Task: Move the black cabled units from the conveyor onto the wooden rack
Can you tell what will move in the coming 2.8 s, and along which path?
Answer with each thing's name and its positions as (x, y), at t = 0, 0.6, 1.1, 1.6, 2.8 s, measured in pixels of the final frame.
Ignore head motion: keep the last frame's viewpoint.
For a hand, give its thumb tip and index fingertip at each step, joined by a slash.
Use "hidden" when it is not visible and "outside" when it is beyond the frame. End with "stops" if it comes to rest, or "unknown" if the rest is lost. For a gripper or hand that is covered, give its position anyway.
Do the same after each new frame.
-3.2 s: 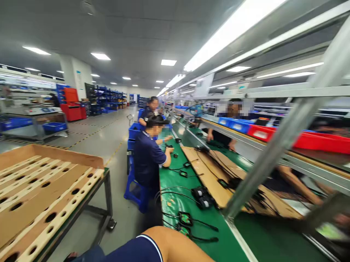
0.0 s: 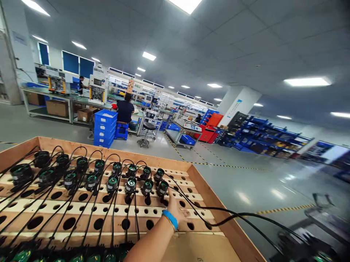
black cabled units with green circuit boards: (304, 250) (200, 255) (149, 258) (150, 251) hidden

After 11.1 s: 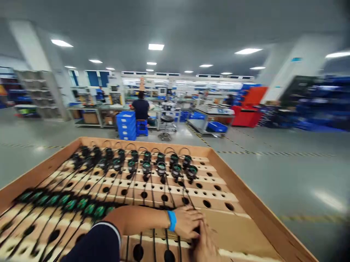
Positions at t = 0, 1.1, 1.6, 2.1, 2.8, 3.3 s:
black cabled units with green circuit boards: (196, 237) hidden hidden (182, 217) hidden hidden
left hand: (203, 240)/(206, 221) (90, 170)/(89, 160) (111, 171)/(112, 161) (141, 175)/(141, 163) outside unknown

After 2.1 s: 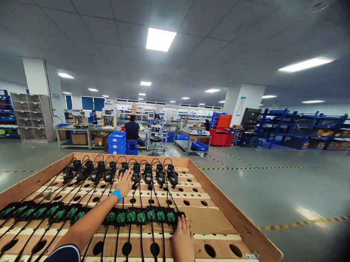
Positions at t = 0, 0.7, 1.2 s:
left hand: (130, 182)/(131, 172) outside unknown

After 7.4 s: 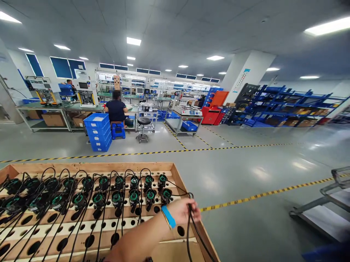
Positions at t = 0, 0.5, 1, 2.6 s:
black cabled units with green circuit boards: (194, 233) (178, 248) outside hidden

